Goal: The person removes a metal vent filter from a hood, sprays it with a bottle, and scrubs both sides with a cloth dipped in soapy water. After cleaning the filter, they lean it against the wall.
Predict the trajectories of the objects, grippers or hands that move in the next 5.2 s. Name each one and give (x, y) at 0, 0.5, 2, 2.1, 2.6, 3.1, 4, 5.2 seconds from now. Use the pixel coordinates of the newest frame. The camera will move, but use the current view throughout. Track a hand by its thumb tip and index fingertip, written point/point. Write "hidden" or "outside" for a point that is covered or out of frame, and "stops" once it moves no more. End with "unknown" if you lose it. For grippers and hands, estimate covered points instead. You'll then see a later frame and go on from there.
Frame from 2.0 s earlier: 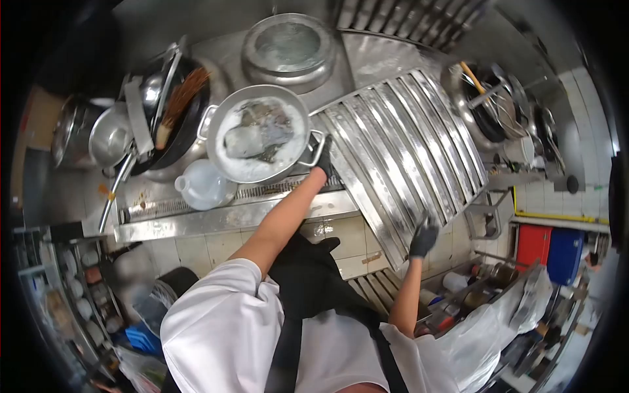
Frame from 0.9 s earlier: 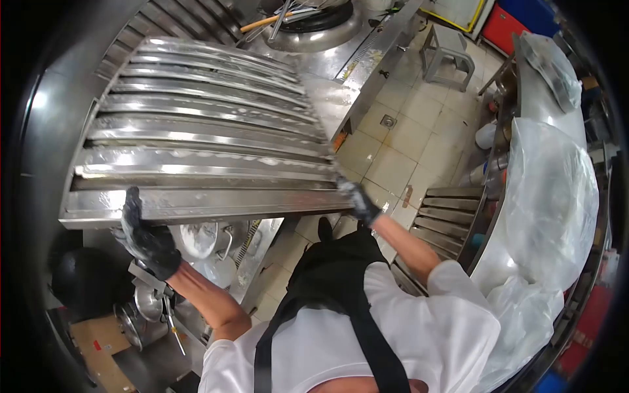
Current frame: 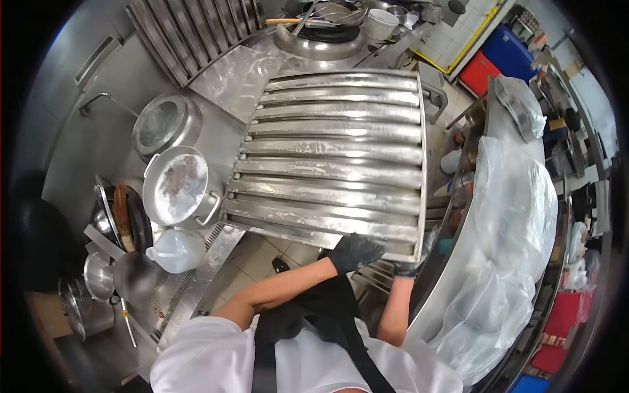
stainless steel slatted vent filter: (332, 157) (360, 130) (222, 131) (222, 131) (222, 131) (259, 99) (328, 91) (257, 52)
soapy gray cloth with scouring pad: hidden hidden (196, 181) (190, 175) (202, 68) (271, 132) (395, 157) (309, 121)
left hand: (371, 255)/(376, 251) (383, 208)/(382, 208) (235, 202)/(232, 199) (234, 201)/(233, 200) (243, 179)/(244, 175) (237, 143)/(242, 142) (251, 132)/(243, 135) (244, 113)/(246, 127)
right hand: (426, 227)/(407, 215) (415, 205)/(410, 196) (176, 168)/(173, 172) (164, 149)/(159, 156) (180, 25)/(169, 31) (257, 140)/(270, 127) (407, 137)/(407, 131) (300, 119)/(301, 99)

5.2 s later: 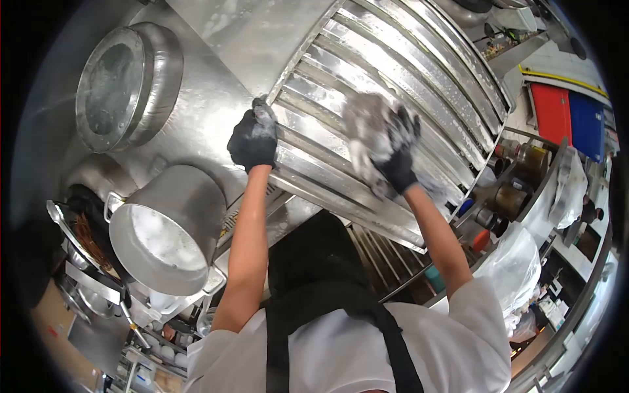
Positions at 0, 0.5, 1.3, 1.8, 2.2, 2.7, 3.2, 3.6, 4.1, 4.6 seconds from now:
stainless steel slatted vent filter: (388, 113) (456, 181) (454, 229) (468, 227) (478, 202) (467, 195) (463, 135) (458, 125) (463, 162) (479, 163)
soapy gray cloth with scouring pad: (374, 136) (340, 123) (523, 252) (529, 223) (464, 182) (474, 187) (453, 146) (362, 45) (445, 130) (560, 197)
left hand: (261, 102)/(261, 120) (262, 101)/(260, 119) (264, 107)/(262, 123) (264, 110)/(262, 127) (268, 105)/(265, 122) (270, 107)/(266, 121) (283, 86)/(253, 104) (283, 85)/(254, 103) (278, 92)/(259, 106) (279, 91)/(263, 106)
right hand: (365, 148)/(384, 118) (327, 154)/(342, 130) (554, 266)/(560, 259) (551, 242)/(555, 229) (452, 212)/(461, 201) (482, 207)/(483, 201) (447, 153)/(462, 134) (318, 39)/(329, 32) (466, 157)/(475, 145) (580, 216)/(583, 191)

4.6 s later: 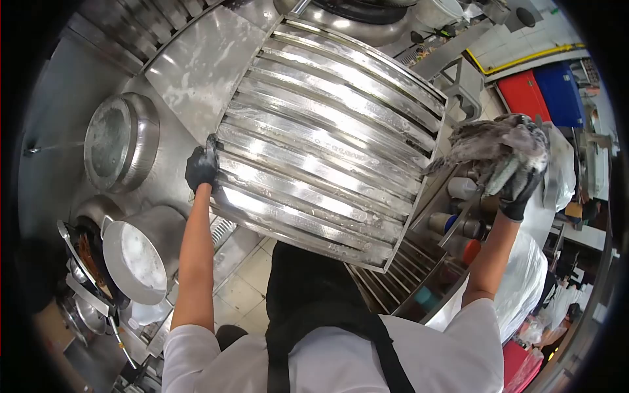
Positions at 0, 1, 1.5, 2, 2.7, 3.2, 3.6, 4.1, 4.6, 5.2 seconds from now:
stainless steel slatted vent filter: (326, 140) (317, 133) (320, 130) (328, 131) (322, 132) (327, 131) (331, 133) (326, 122) (327, 126) (323, 123)
soapy gray cloth with scouring pad: (496, 147) (267, 67) (416, 134) (469, 109) (303, 36) (381, 85) (472, 82) (413, 79) (310, 27) (403, 81)
left hand: (211, 139)/(207, 153) (213, 139)/(204, 149) (218, 129)/(206, 129) (236, 105)/(230, 81) (249, 73)/(238, 66) (245, 72)/(236, 73) (256, 64)/(251, 48) (255, 65)/(248, 50) (252, 65)/(249, 55) (257, 64)/(249, 56)
right hand: (530, 152)/(527, 127) (244, 76)/(254, 68) (436, 122)/(437, 113) (488, 103)/(485, 93) (274, 25)/(284, 18) (398, 78)/(411, 71) (489, 67)/(482, 62) (410, 68)/(415, 59) (287, 22)/(296, 17) (404, 85)/(419, 78)

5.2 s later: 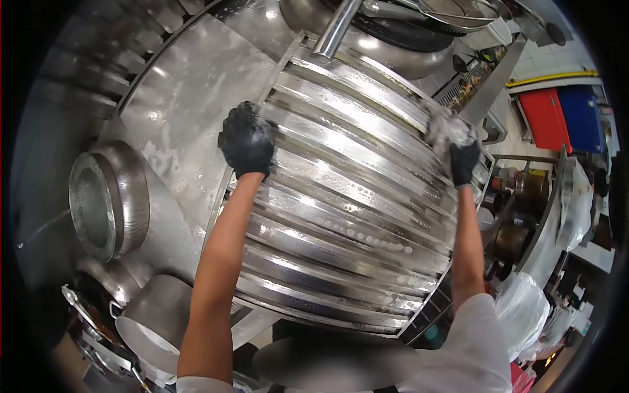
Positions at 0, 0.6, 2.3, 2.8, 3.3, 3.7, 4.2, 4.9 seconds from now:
stainless steel slatted vent filter: (349, 187) (348, 197) (348, 220) (348, 220) (360, 234) (348, 210) (362, 217) (535, 208)
soapy gray cloth with scouring pad: (447, 131) (404, 248) (156, 334) (152, 332) (152, 332) hidden hidden hidden
left hand: (261, 119)/(249, 107) (267, 115)/(256, 99) (147, 350)/(147, 343) (213, 384)/(214, 371) (330, 313)/(351, 303) (286, 302)/(298, 284) (296, 322)/(287, 318) (539, 158)/(535, 152)
right hand: (450, 143)/(468, 134) (381, 299)/(403, 279) outside (381, 373)/(378, 375) (406, 338)/(406, 327) (441, 333)/(435, 324) (493, 284)/(490, 276) (520, 216)/(515, 212)

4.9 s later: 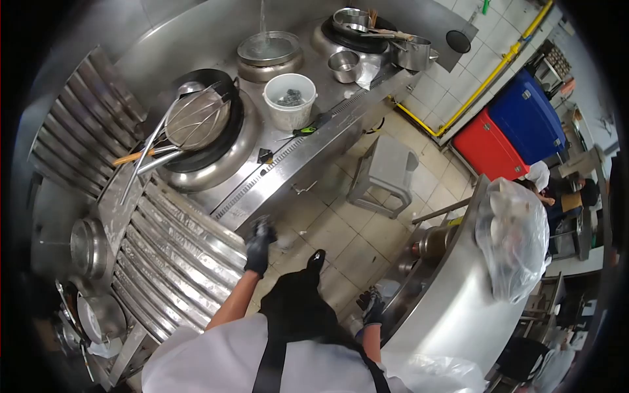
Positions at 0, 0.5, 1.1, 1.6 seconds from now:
left hand: (262, 224)/(267, 219) (363, 100)/(366, 105) (362, 68)/(357, 70) (390, 72)/(385, 71)
right hand: (373, 288)/(371, 286) (414, 258)/(411, 256) (406, 270)/(403, 273) (313, 271)/(307, 273)

